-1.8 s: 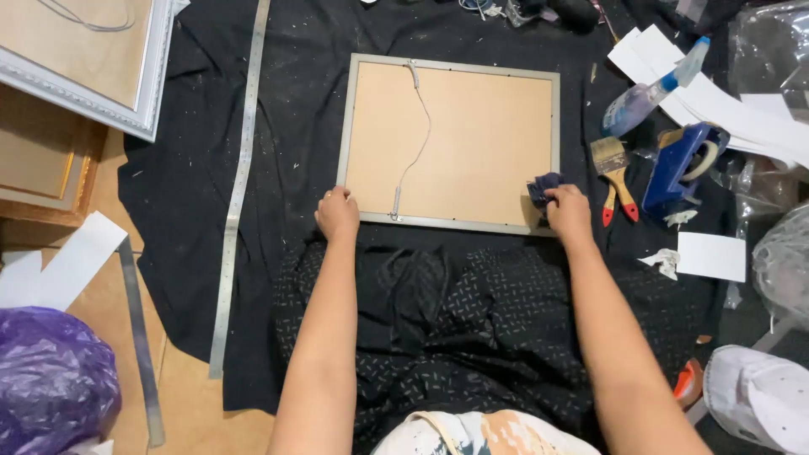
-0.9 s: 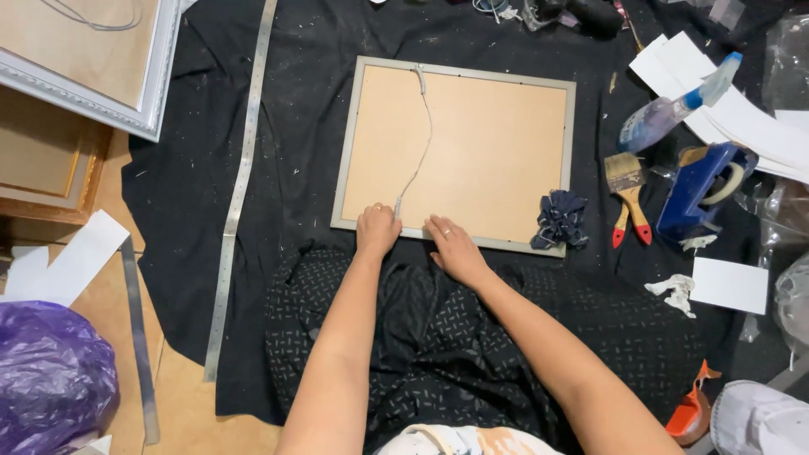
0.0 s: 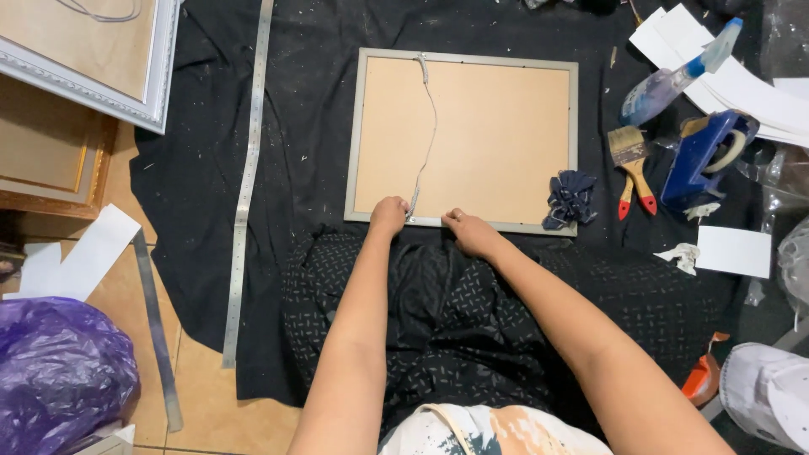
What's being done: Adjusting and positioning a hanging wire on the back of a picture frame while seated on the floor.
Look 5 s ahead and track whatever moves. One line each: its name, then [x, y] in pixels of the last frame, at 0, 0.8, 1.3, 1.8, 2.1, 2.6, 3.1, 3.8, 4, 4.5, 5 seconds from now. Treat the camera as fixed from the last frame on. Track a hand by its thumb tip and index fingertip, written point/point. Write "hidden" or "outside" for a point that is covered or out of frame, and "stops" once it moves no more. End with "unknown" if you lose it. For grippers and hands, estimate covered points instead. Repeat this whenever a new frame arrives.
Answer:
gray hanging wire: [432, 136] [409, 138] [404, 141] [411, 142] [413, 137] [411, 137] [419, 144] stops
left hand: [403, 202]/[407, 210] [410, 219]/[405, 215] [405, 213]/[401, 211] [406, 213]/[404, 215] [415, 213]/[410, 214] [415, 208]/[410, 206] [409, 208]/[408, 213] [417, 216]/[411, 211] [420, 227]/[411, 215] [410, 210]/[412, 207] [425, 212]/[417, 206]
right hand: [461, 240]/[443, 219] [442, 228]/[434, 216] [437, 229]/[434, 218] [418, 220]/[419, 218] [421, 216]/[423, 216] [421, 218]/[418, 215] [422, 213]/[421, 216] [424, 223]/[417, 226] [422, 223]/[420, 218] [415, 224]/[414, 217] [420, 225]/[421, 223]

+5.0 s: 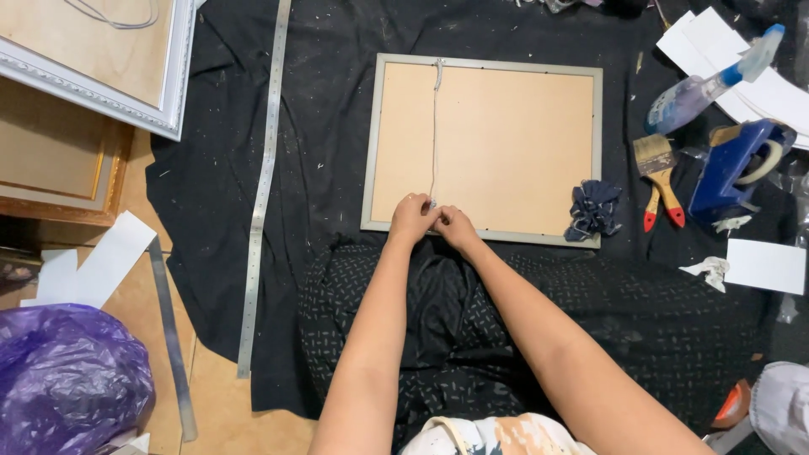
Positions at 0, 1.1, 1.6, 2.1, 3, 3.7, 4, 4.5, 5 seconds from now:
right hand: [432, 223]/[434, 222] [429, 220]/[433, 219] [432, 214]/[434, 209] [437, 216]/[436, 211] [435, 215]/[435, 212] [437, 206]/[439, 205] [440, 208]/[442, 205] stops

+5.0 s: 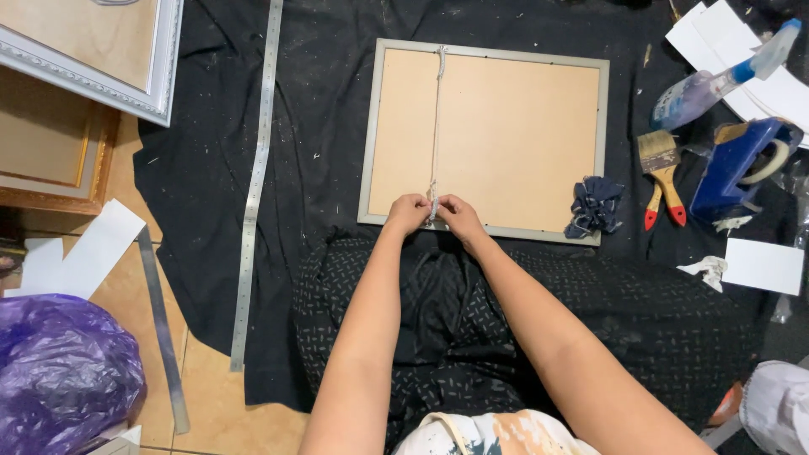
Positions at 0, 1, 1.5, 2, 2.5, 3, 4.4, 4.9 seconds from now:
right hand: [431, 207]/[431, 203] [435, 198]/[437, 198] [447, 196]/[445, 197] [435, 207]/[433, 199] [433, 208]/[429, 197] [435, 208]/[434, 202] [449, 194]/[451, 187] [434, 205]/[432, 200]

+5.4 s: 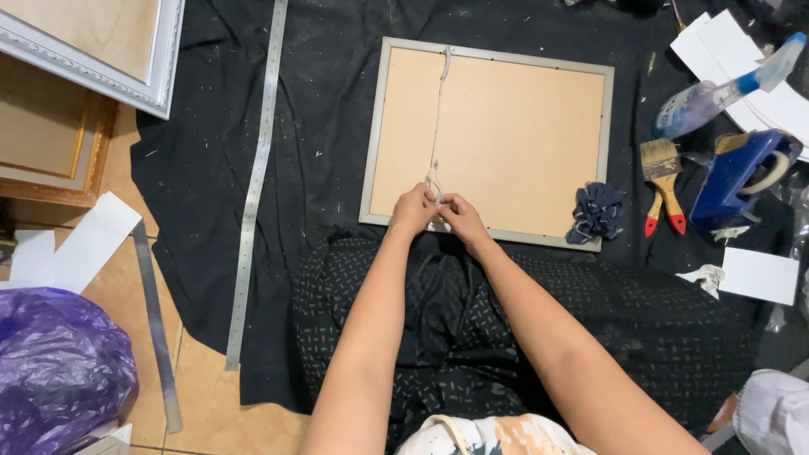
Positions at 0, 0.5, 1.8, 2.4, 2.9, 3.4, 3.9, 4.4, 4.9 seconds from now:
left hand: [436, 211]/[430, 204] [426, 202]/[425, 201] [435, 215]/[432, 202] [431, 210]/[426, 201] [437, 212]/[430, 207] [438, 208]/[432, 202] [427, 195]/[425, 194] [427, 188]/[416, 182] [444, 210]/[424, 184]
right hand: [435, 206]/[436, 202] [434, 209]/[436, 209] [436, 218]/[434, 202] [438, 206]/[438, 188] [444, 199]/[442, 187] [438, 197]/[436, 198] [441, 206]/[432, 199] [436, 212]/[426, 199] [438, 208]/[435, 197]

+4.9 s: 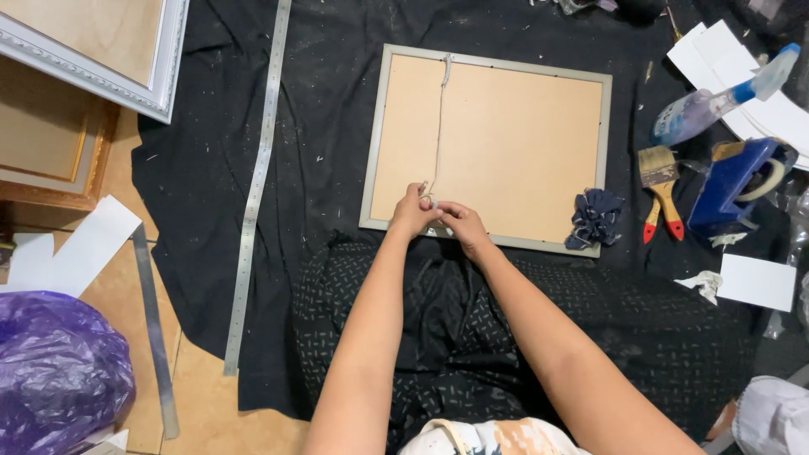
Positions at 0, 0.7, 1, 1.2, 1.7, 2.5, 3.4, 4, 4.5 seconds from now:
left hand: [442, 215]/[422, 189] [434, 211]/[423, 206] [436, 213]/[436, 208] [440, 221]/[437, 212] [438, 222]/[435, 214] [428, 206]/[426, 204] [433, 201]/[427, 198] [426, 197]/[422, 200] [433, 199]/[424, 202]

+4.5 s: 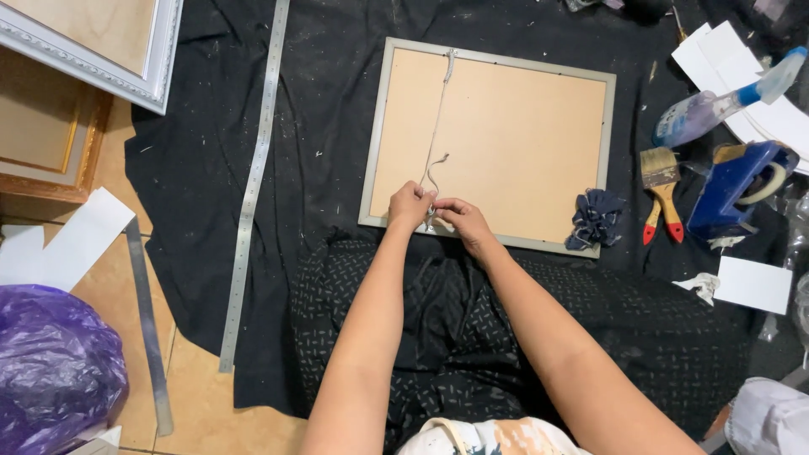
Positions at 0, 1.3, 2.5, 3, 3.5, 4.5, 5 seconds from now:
left hand: [432, 195]/[423, 198] [430, 196]/[420, 197] [433, 197]/[423, 198] [450, 212]/[433, 198] [439, 210]/[430, 202] [435, 199]/[430, 195] [433, 203]/[429, 199]
right hand: [434, 212]/[432, 200] [431, 229]/[419, 214] [427, 219]/[425, 211] [430, 220]/[432, 218] stops

